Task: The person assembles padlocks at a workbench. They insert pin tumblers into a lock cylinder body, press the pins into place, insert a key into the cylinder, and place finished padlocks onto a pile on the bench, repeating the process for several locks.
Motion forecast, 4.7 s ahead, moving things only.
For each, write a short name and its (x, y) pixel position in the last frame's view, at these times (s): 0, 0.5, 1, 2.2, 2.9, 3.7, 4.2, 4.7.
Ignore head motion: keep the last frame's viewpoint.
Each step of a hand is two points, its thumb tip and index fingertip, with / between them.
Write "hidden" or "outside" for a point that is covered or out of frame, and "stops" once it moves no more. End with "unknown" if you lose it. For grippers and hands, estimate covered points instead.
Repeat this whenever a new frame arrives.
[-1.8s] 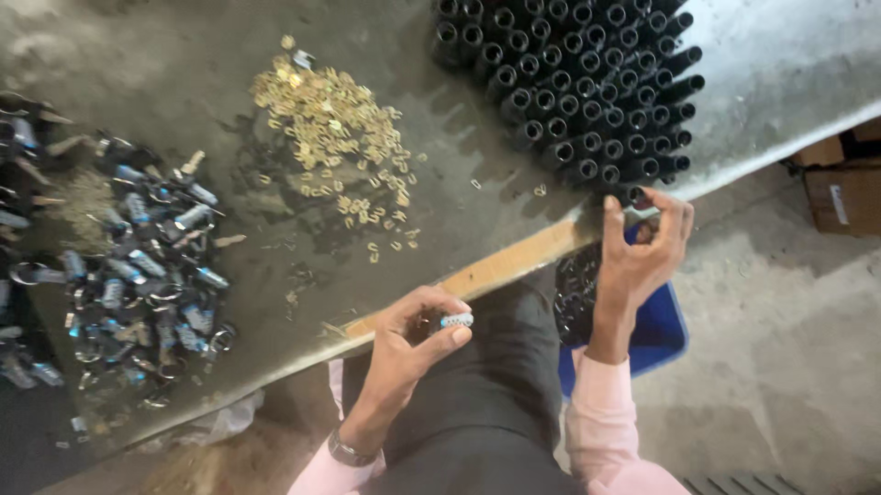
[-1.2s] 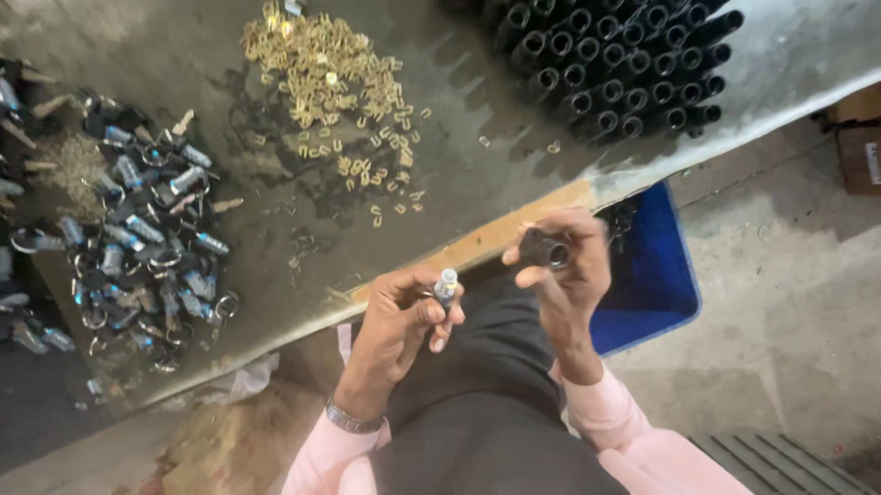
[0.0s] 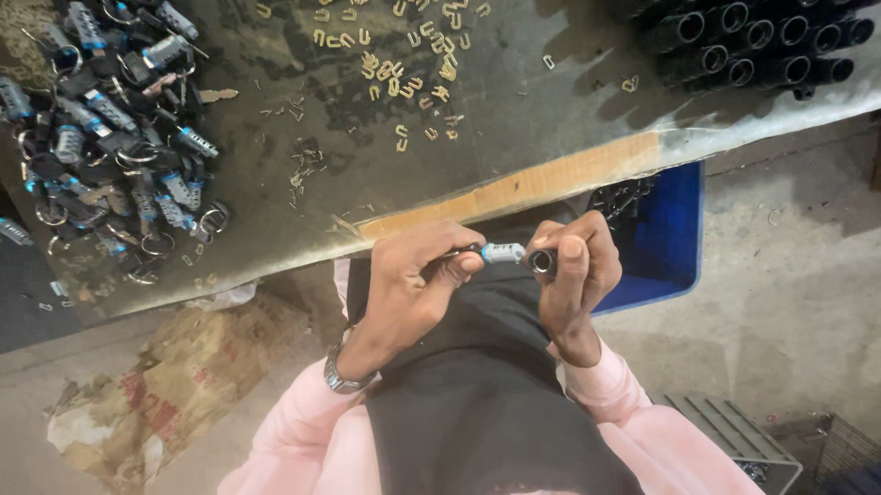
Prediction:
black tubular lock housing: (542, 261) (597, 257) (640, 253) hidden hidden hidden hidden hidden
lock cylinder with keys: (165, 52) hidden hidden (506, 225) (505, 222) (510, 250) (466, 244) (479, 192)
left hand: (481, 257)/(477, 245) (497, 286)/(504, 279) (232, 127)/(214, 105) (408, 258)/(402, 252) (469, 236)/(465, 225) (509, 252)/(507, 224) (483, 251)/(478, 236) (460, 210)/(493, 177)
right hand: (575, 241)/(553, 247) (531, 240)/(537, 268) (666, 248)/(677, 236) (511, 232)/(479, 229) (520, 234)/(496, 220) (513, 261)/(524, 249) (713, 90)/(759, 85) (729, 162)/(774, 136)

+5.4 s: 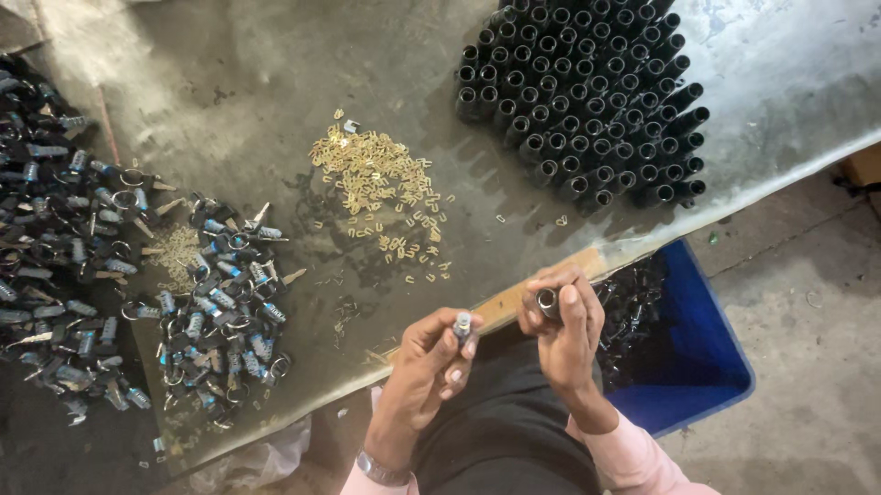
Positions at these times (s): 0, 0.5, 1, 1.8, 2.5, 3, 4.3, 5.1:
lock cylinder with keys: (259, 276) (259, 276) (259, 276) (259, 276) (259, 276) (275, 291) (482, 343) (481, 342)
left hand: (452, 333)/(476, 324) (459, 339)/(473, 337) (455, 332)/(469, 342) (498, 367)/(504, 354) (279, 299)/(262, 284) (290, 287)/(283, 286) (450, 351)/(446, 337) (455, 341)/(447, 331)
right hand: (571, 288)/(540, 290) (568, 285)/(538, 301) (561, 285)/(533, 303) (529, 315)/(528, 338) (634, 304)/(646, 299) (469, 350)/(466, 347) (484, 357)/(478, 337) (488, 354)/(489, 343)

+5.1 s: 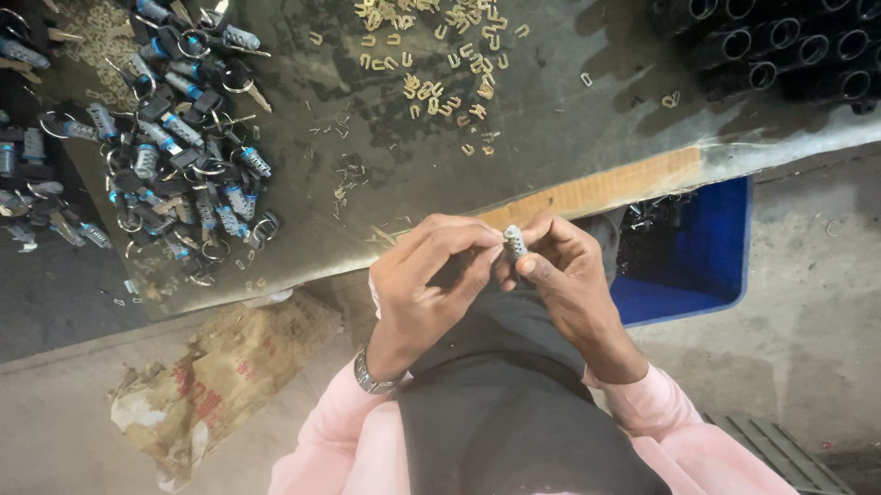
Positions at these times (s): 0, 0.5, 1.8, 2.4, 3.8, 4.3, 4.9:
lock cylinder with keys: (515, 242) (521, 251) (506, 268) (529, 267) hidden hidden hidden
lock cylinder with keys: (241, 39) (241, 39) (241, 39) hidden hidden (407, 136) (530, 225)
left hand: (490, 245)/(486, 234) (507, 253)/(501, 238) (494, 277)/(505, 280) (497, 277)/(502, 262) unknown
right hand: (521, 259)/(522, 243) (517, 269)/(528, 253) (587, 268)/(558, 247) (564, 233)/(547, 252) (496, 279)/(497, 245) (460, 210)/(467, 147) (496, 234)/(501, 198)

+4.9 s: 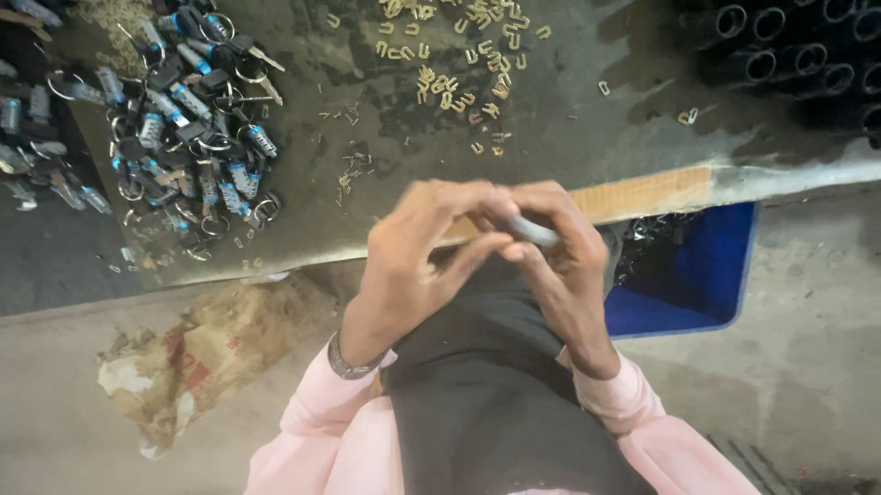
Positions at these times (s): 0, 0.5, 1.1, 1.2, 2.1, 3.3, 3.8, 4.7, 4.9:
lock cylinder with keys: (531, 231) (605, 250) (529, 242) (529, 240) (518, 250) (513, 266) (536, 263) (619, 277) (634, 279)
black tubular lock housing: hidden hidden hidden hidden hidden outside (653, 257) (560, 283) (674, 282)
left hand: (491, 236)/(485, 198) (490, 245)/(491, 212) (507, 241)/(503, 228) (508, 241)/(506, 229) (518, 257)/(526, 243) (509, 268)/(540, 248) (521, 264)/(531, 267) (541, 297)/(557, 282) (532, 316)/(544, 270)
right hand: (497, 237)/(505, 200) (583, 245)/(554, 243) (525, 254)/(531, 239) (527, 257)/(532, 243) (521, 262)/(522, 256) (880, 136)/outside (676, 279)/(643, 231) (574, 258)/(566, 283) (664, 279)/(669, 274)

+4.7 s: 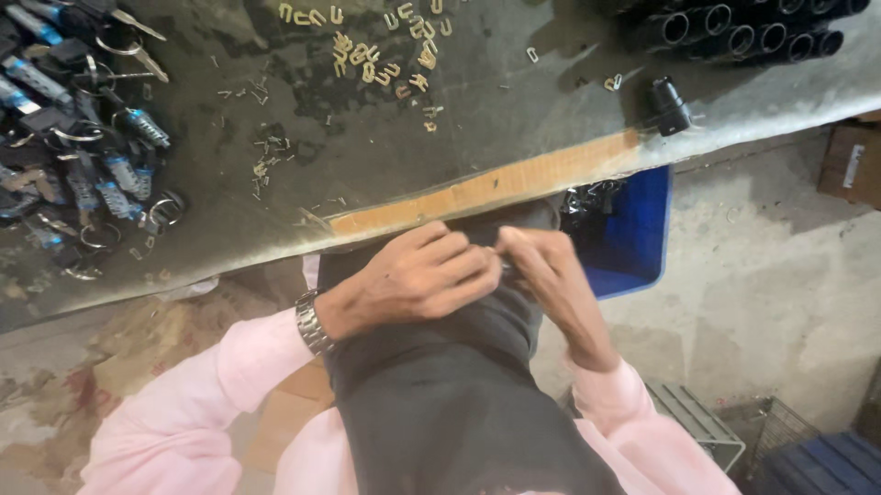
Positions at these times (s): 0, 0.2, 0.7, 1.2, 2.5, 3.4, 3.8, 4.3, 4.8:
black tubular lock housing: (507, 261) (612, 249) hidden hidden hidden hidden hidden hidden hidden
black tubular lock housing: (669, 106) (669, 106) (667, 107) (641, 125) (576, 126) (562, 125) stops
lock cylinder with keys: (149, 128) (149, 128) (149, 128) (149, 128) (149, 128) (115, 125) (336, 195) (447, 230) (537, 258)
left hand: (490, 278)/(504, 261) (483, 299)/(490, 249) (333, 190)/(327, 180) (278, 178)/(272, 171) (197, 164)/(129, 120) (157, 124)/(86, 104) (411, 198)/(380, 142) (450, 239)/(414, 134) (433, 211)/(396, 132)
right hand: (518, 235)/(512, 261) (603, 247)/(606, 242) (629, 115)/(685, 88) (640, 131)/(676, 107) (553, 137)/(580, 107) (419, 258)/(433, 243) (445, 235)/(427, 216) (499, 245)/(504, 198) (552, 276)/(500, 243)

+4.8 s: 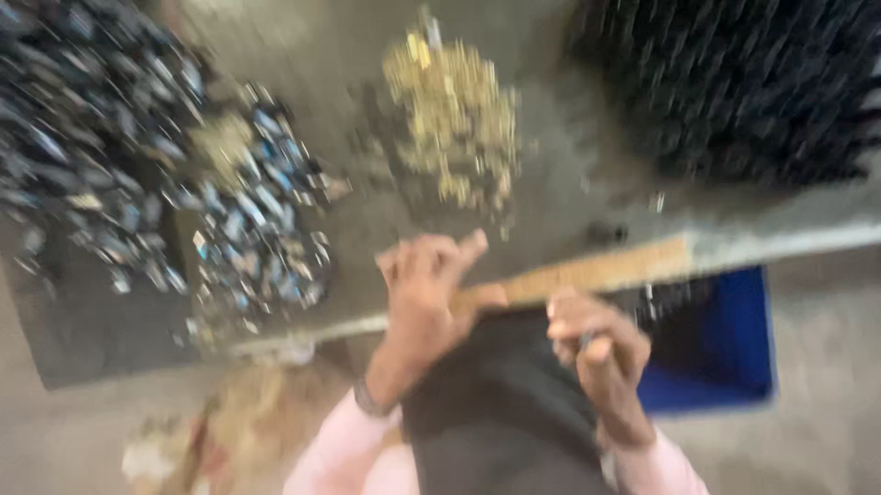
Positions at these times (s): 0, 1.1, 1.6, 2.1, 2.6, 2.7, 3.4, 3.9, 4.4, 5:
black tubular lock housing: (611, 234) (611, 234) (611, 234) (611, 234) (611, 234) (611, 234) (611, 234) (586, 331) (550, 335) (693, 349)
lock cylinder with keys: (589, 341) (558, 303) (521, 309) (523, 310) (520, 308) (526, 309) (513, 312) (526, 327) (592, 330) (658, 333)
left hand: (504, 298)/(479, 239) (484, 308)/(484, 303) (496, 306)/(495, 292) (499, 312)/(494, 299) (508, 314)/(504, 302) (509, 313)/(507, 302) (514, 320)/(522, 299) (511, 328)/(522, 329) (516, 349)/(527, 333) (392, 294)/(394, 284)
right hand: (601, 356)/(558, 327) (552, 315)/(551, 287) (519, 324)/(524, 301) (532, 319)/(520, 299) (524, 323)/(531, 310) (528, 325)/(535, 315) (591, 241)/(628, 228) (610, 340)/(578, 317) (567, 306)/(555, 329) (690, 339)/(692, 337)

